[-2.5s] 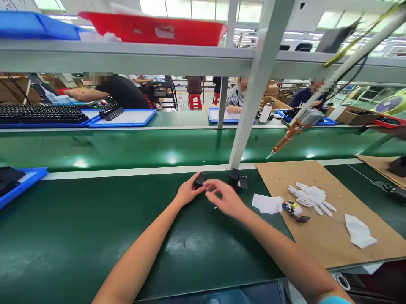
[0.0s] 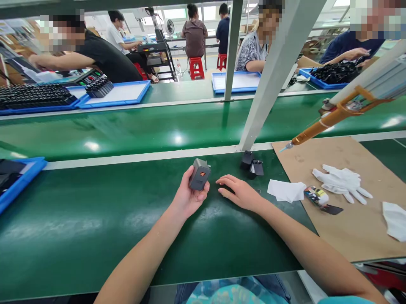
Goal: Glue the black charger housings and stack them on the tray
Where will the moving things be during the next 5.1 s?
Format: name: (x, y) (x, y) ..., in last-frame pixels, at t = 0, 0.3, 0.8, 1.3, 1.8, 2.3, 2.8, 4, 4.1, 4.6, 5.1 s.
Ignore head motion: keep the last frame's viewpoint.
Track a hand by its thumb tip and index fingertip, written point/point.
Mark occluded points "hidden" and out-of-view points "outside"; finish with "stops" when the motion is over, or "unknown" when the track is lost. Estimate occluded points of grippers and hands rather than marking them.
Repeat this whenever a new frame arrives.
orange and silver glue dispenser: (348, 107) (348, 107) (345, 110) (338, 146) (296, 138) (296, 142) (295, 146) (296, 128) (294, 129) (295, 128) (302, 125)
black charger housing: (199, 175) (200, 179) (209, 180) (205, 191) (199, 194) (198, 194) (208, 194) (201, 194) (204, 190) hidden hidden
left hand: (194, 163)/(207, 175) (193, 170)/(208, 182) (215, 186)/(211, 174) (212, 193)/(209, 181) (209, 194)/(205, 182) (208, 195)/(205, 182) (215, 199)/(212, 183) (208, 193)/(213, 180) (207, 192)/(213, 181) (209, 190)/(219, 184) (210, 195)/(218, 182)
right hand: (221, 190)/(215, 184) (273, 172)/(278, 158) (322, 135)/(336, 116) (283, 157)/(274, 149) (250, 152)/(241, 150) (251, 157)/(242, 147) (248, 166)/(237, 156) (284, 146)/(250, 135) (286, 145)/(251, 134) (287, 143)/(254, 131) (294, 139)/(265, 130)

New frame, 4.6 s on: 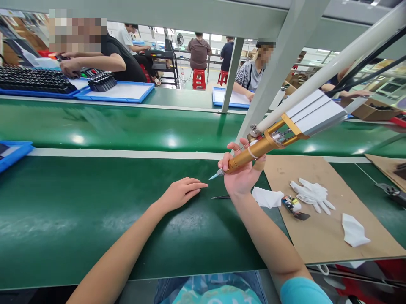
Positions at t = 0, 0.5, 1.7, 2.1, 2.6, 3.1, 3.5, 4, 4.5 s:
orange and silver glue dispenser: (269, 142) (273, 140) (297, 161) (267, 140) (269, 140) (269, 142) (267, 144) (268, 145) (271, 145)
black charger housing: hidden hidden (212, 179) (204, 182) (201, 184) (198, 186) (203, 189) (202, 184) (201, 185)
left hand: (199, 191)/(209, 186) (199, 195)/(208, 184) (212, 186)/(219, 170) (211, 181)/(212, 175) (205, 181)/(208, 175) (201, 189)/(203, 174) (203, 195)/(206, 181) (205, 189)/(203, 179) (205, 190)/(203, 179)
right hand: (265, 153)/(243, 141) (271, 151)/(251, 141) (298, 173)/(273, 165) (267, 155)/(248, 146) (265, 153)/(247, 143) (264, 154)/(246, 144) (262, 157)/(243, 146) (245, 159)/(239, 151) (245, 159)/(240, 151)

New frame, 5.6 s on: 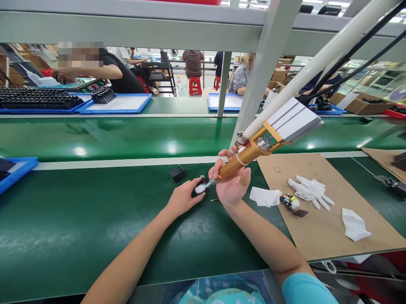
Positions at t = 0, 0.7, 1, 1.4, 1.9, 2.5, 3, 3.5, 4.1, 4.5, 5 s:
orange and silver glue dispenser: (256, 147) (246, 149) (243, 148) (243, 145) (240, 144) (255, 145) (259, 142) (257, 144) (260, 143) (246, 149) (234, 163)
black charger housing: (200, 187) (197, 187) (202, 189) (202, 189) (197, 188) (190, 186) (187, 189) (192, 188) (185, 176) (157, 170) (158, 173)
right hand: (248, 167)/(233, 156) (241, 161)/(232, 154) (236, 160)/(231, 153) (237, 158)/(232, 151) (236, 155)/(229, 148) (240, 157)/(236, 150) (242, 157)/(236, 147) (242, 157)/(237, 146) (240, 156)/(236, 146) (230, 162)/(228, 156) (222, 179)/(217, 160)

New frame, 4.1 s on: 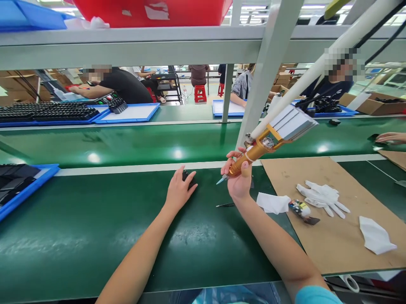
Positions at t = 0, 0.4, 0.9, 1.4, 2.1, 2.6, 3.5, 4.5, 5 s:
orange and silver glue dispenser: (262, 147) (249, 153) (237, 167) (245, 158) (256, 149) (257, 150) (256, 154) (255, 150) (253, 152)
black charger housing: (190, 181) (164, 175) (165, 179) stops
black charger housing: (251, 182) (251, 182) (251, 182) (228, 185) (202, 188) (201, 191) (207, 196) (199, 189) hidden
left hand: (195, 183)/(194, 173) (170, 173)/(165, 165) unknown
right hand: (243, 160)/(238, 151) (233, 166)/(231, 161) (225, 183)/(220, 165) (230, 172)/(226, 165) (233, 164)/(234, 154) (234, 164)/(233, 156) (233, 170)/(231, 159) (245, 165)/(235, 155) (240, 166)/(234, 155)

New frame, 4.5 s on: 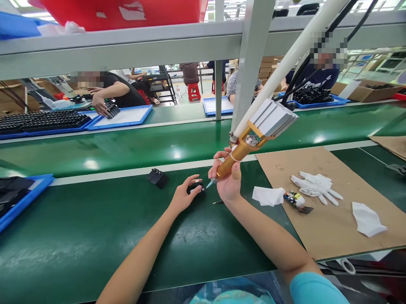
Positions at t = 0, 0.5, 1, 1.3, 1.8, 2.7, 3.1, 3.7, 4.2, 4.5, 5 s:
black charger housing: (155, 176) (155, 176) (155, 176) (155, 176) (153, 174) (169, 184) (167, 184) (171, 184) (173, 183) (174, 181) (172, 177)
black charger housing: (160, 180) (160, 180) (160, 180) (160, 180) (159, 177) (157, 191) (157, 192) (160, 192) (161, 190) (164, 188) (170, 183)
black charger housing: (195, 188) hidden hidden hidden (163, 181) (118, 202) (117, 203) (124, 203) (128, 195) (136, 193) (158, 189)
left hand: (200, 187)/(200, 177) (198, 193)/(205, 183) (203, 193)/(206, 188) (200, 191)/(200, 185) (172, 178)/(161, 164) (128, 189)/(157, 168) (129, 198)/(156, 170) (134, 200)/(159, 171) (132, 186)/(161, 169) (138, 186)/(160, 168) (167, 185)/(166, 168)

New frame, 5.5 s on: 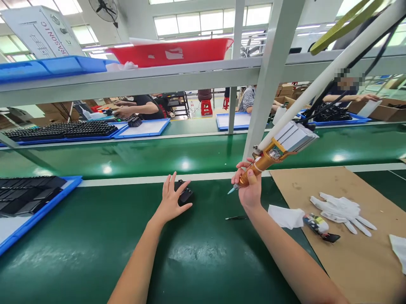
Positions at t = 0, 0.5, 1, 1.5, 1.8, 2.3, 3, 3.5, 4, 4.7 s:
orange and silver glue dispenser: (268, 157) (296, 162) (304, 144) stops
black charger housing: (186, 198) (189, 194) (218, 190) (215, 197) (216, 197) (216, 200) (215, 203) (218, 198) (220, 207) (217, 218)
left hand: (191, 201)/(190, 181) (193, 195)/(192, 188) (216, 188)/(213, 182) (214, 202)/(215, 187) (212, 194)/(217, 191) (213, 194)/(218, 193) (200, 187)/(205, 185) (199, 187)/(205, 185) (226, 220)/(215, 192) (225, 227)/(215, 201)
right hand: (250, 170)/(249, 161) (267, 178)/(274, 168) (226, 206)/(221, 195) (224, 206)/(217, 198) (222, 207)/(216, 198) (219, 209)/(213, 196) (223, 206)/(216, 197) (224, 208)/(215, 198) (229, 201)/(221, 195) (220, 215)/(212, 219)

